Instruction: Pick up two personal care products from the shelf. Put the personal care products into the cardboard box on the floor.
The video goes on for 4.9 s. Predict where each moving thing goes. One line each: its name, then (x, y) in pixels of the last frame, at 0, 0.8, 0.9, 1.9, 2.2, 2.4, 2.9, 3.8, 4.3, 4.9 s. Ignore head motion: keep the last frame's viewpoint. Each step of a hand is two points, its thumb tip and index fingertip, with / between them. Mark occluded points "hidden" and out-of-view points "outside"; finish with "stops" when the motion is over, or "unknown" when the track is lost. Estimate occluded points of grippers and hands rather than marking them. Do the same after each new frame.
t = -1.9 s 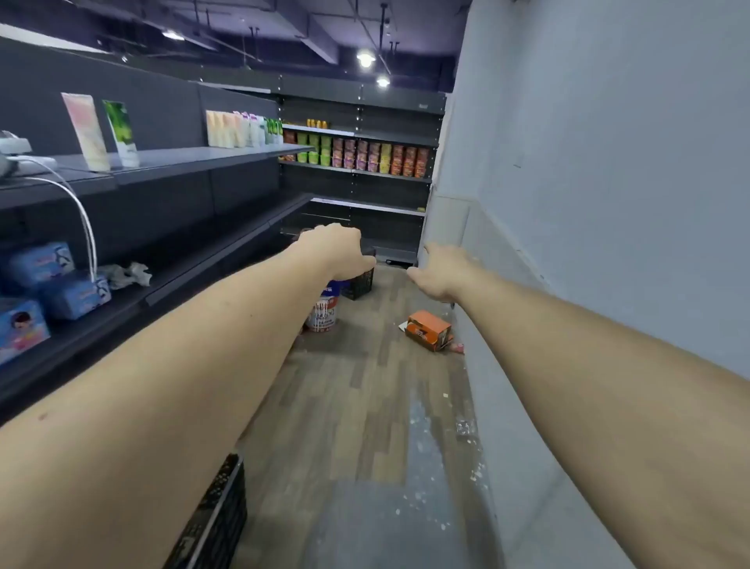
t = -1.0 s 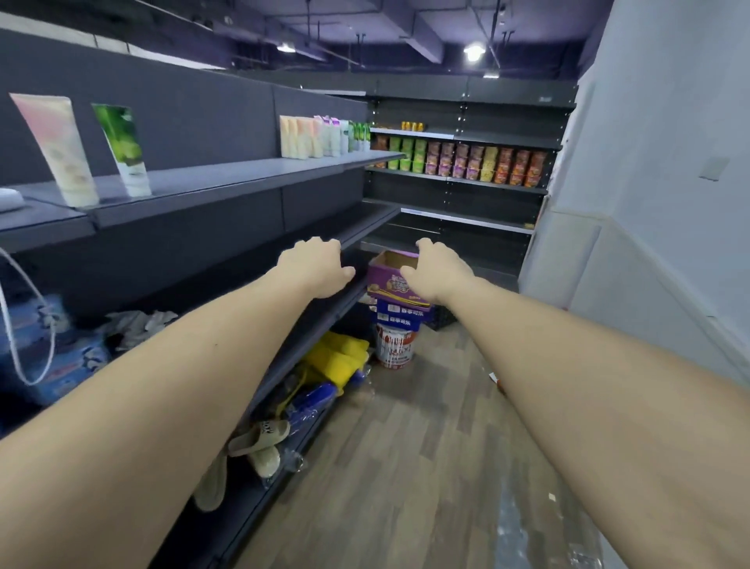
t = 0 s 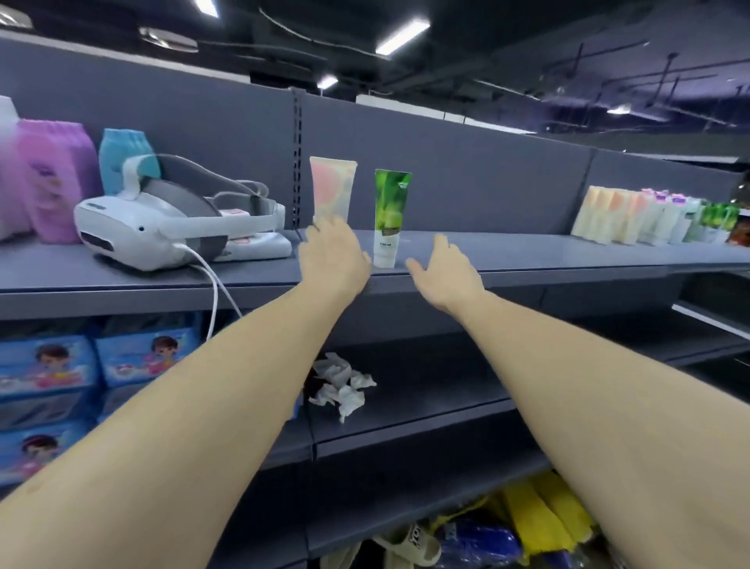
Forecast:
pink and cream pastel tube: (332, 202) (357, 224) (360, 239) (353, 200) (367, 193) (395, 193) (528, 230) outside outside outside
glossy dark green tube with white base: (389, 218) (389, 211) (389, 212) (411, 204) (426, 204) (460, 205) (621, 255) outside outside outside
left hand: (360, 248)/(332, 225) (333, 252)/(325, 240) (334, 256)/(327, 240) (350, 231)/(334, 209) (376, 224)/(352, 201) (404, 224)/(379, 200) (533, 263)/(509, 239) outside outside outside
right hand: (411, 257)/(436, 240) (384, 228)/(398, 220) (383, 228)/(398, 220) (404, 220)/(420, 210) (417, 220)/(433, 213) (450, 221)/(468, 213) (600, 270)/(628, 266) outside outside outside

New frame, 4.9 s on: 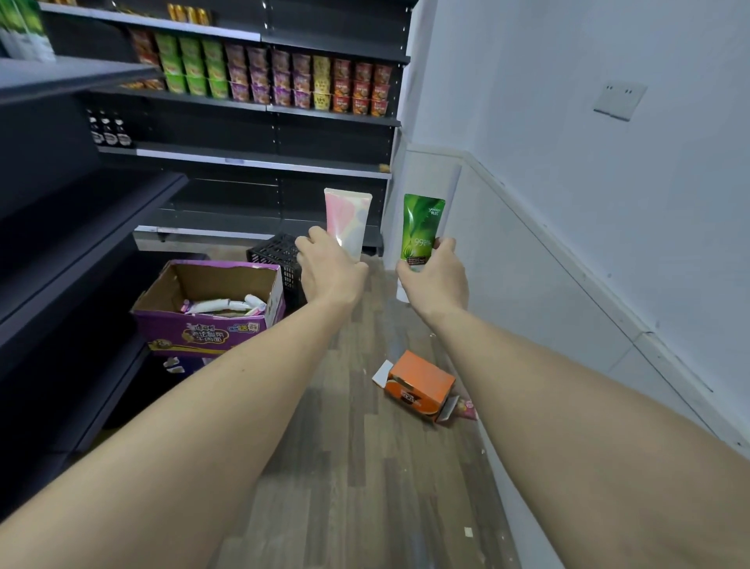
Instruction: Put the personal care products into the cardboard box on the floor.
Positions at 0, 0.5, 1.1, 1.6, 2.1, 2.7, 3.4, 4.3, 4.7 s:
pink and cream pastel tube: (346, 235) (371, 196) (365, 171) (352, 156) (330, 149) (238, 173) (168, 224) (203, 286) (204, 286)
glossy dark green tube with white base: (418, 242) (430, 203) (411, 176) (394, 160) (362, 148) (264, 163) (189, 208) (220, 272) (220, 269)
left hand: (357, 264)/(326, 240) (380, 220)/(357, 203) (373, 189)/(355, 177) (358, 172)/(343, 162) (340, 161)/(324, 154) (253, 181)/(234, 178) (187, 230)/(165, 233) (218, 283)/(204, 294) (223, 282)/(206, 295)
right hand: (404, 259)/(429, 247) (421, 215)/(437, 208) (404, 185)/(417, 180) (388, 167)/(399, 163) (360, 154)/(368, 149) (267, 171)/(268, 164) (195, 215)/(191, 206) (229, 275)/(226, 271) (227, 273)/(225, 269)

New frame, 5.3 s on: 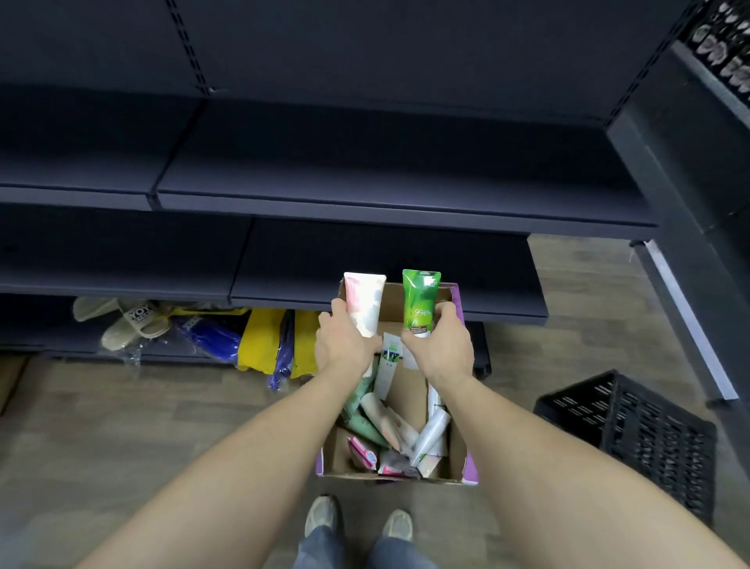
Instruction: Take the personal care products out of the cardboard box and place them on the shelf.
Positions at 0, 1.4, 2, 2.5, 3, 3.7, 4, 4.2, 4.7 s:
pink and cream pastel tube: (362, 311) outside hidden outside outside outside outside outside outside
glossy dark green tube with white base: (418, 312) outside outside outside outside outside outside outside outside
left hand: (378, 338)/(347, 316) outside outside outside outside outside outside outside outside
right hand: (407, 331)/(428, 317) outside outside outside outside outside outside outside outside

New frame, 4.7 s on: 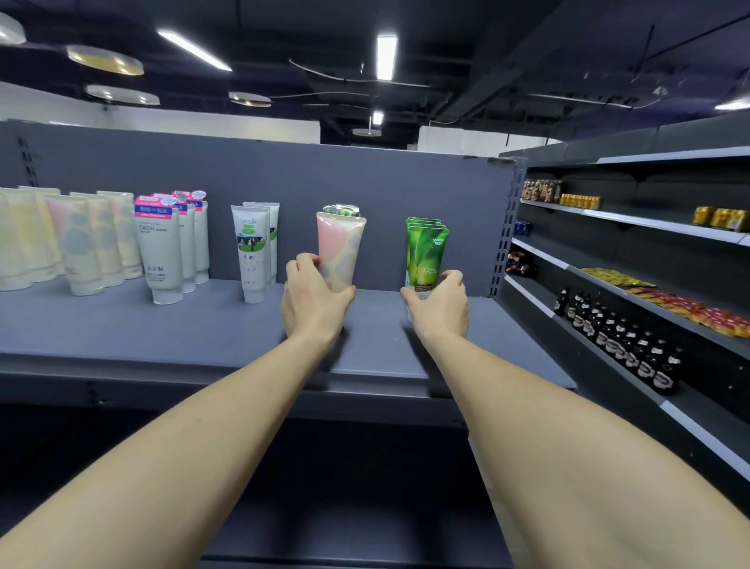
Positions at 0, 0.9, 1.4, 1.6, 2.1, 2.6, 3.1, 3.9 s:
pink and cream pastel tube: (337, 258) outside outside outside outside outside (23, 237) outside
left hand: (351, 285)/(318, 262) (47, 345)/outside outside outside outside (26, 270)/(7, 254) (66, 266)/(38, 248) (24, 301)/(13, 299)
right hand: (409, 286)/(443, 277) (186, 331)/(250, 324) outside/(35, 358) outside/(30, 339) (51, 302)/(98, 292) (142, 283)/(175, 272) (159, 277)/(186, 268) (153, 325)/(185, 307)

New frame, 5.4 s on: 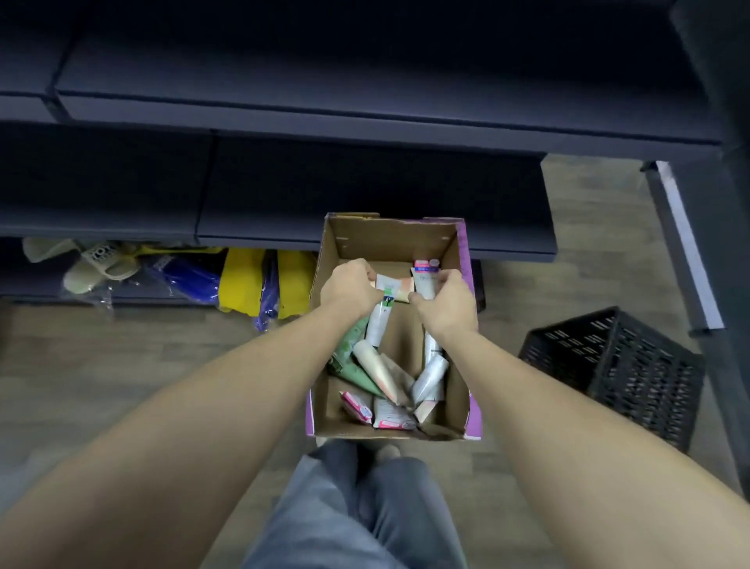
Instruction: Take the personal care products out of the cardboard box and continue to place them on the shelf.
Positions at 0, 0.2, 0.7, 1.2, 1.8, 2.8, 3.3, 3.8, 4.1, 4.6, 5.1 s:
white tube with green and black cow label: (380, 317) (380, 317) (380, 317) (385, 312) (408, 332) (417, 328) (420, 310) (437, 279) (461, 255) (532, 147) outside
pale green tube with shiny top: (350, 340) (350, 340) (350, 340) (361, 327) (369, 307) (379, 332) (380, 302) (371, 263) (370, 222) (371, 84) outside
left hand: (379, 293)/(373, 280) (374, 306)/(373, 295) (364, 315)/(359, 302) (362, 320)/(358, 295) (376, 291)/(360, 280) (394, 324)/(382, 322) (383, 324)/(370, 305) (384, 300)/(361, 276) (389, 276)/(364, 250) (404, 172)/(366, 127) unknown
right hand: (412, 291)/(435, 278) (408, 310)/(428, 297) (378, 325)/(391, 317) (382, 325)/(389, 316) (398, 332)/(410, 328) (407, 334)/(419, 329) (406, 323)/(428, 311) (424, 298)/(446, 284) (444, 283)/(469, 266) (502, 179)/(554, 143) outside

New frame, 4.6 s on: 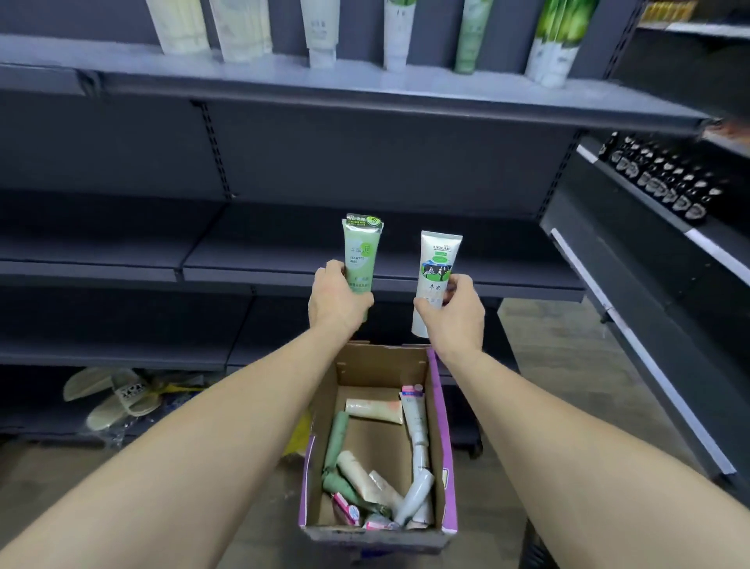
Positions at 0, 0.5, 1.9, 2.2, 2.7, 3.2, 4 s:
white tube with green and black cow label: (434, 283) (463, 151) (415, 6) (408, 6) stops
pale green tube with shiny top: (360, 259) (346, 113) outside outside outside outside outside
left hand: (369, 294)/(351, 275) (358, 164)/(334, 135) (334, 32)/(308, 3) (339, 26)/(313, 0) (339, 30)/(315, 7) (335, 31)/(310, 8) (388, 27)/outside
right hand: (418, 297)/(442, 280) (442, 171)/(473, 151) (397, 29)/(423, 16) (393, 33)/(417, 19) (390, 32)/(412, 25) (387, 32)/(426, 32) (463, 37)/(481, 41)

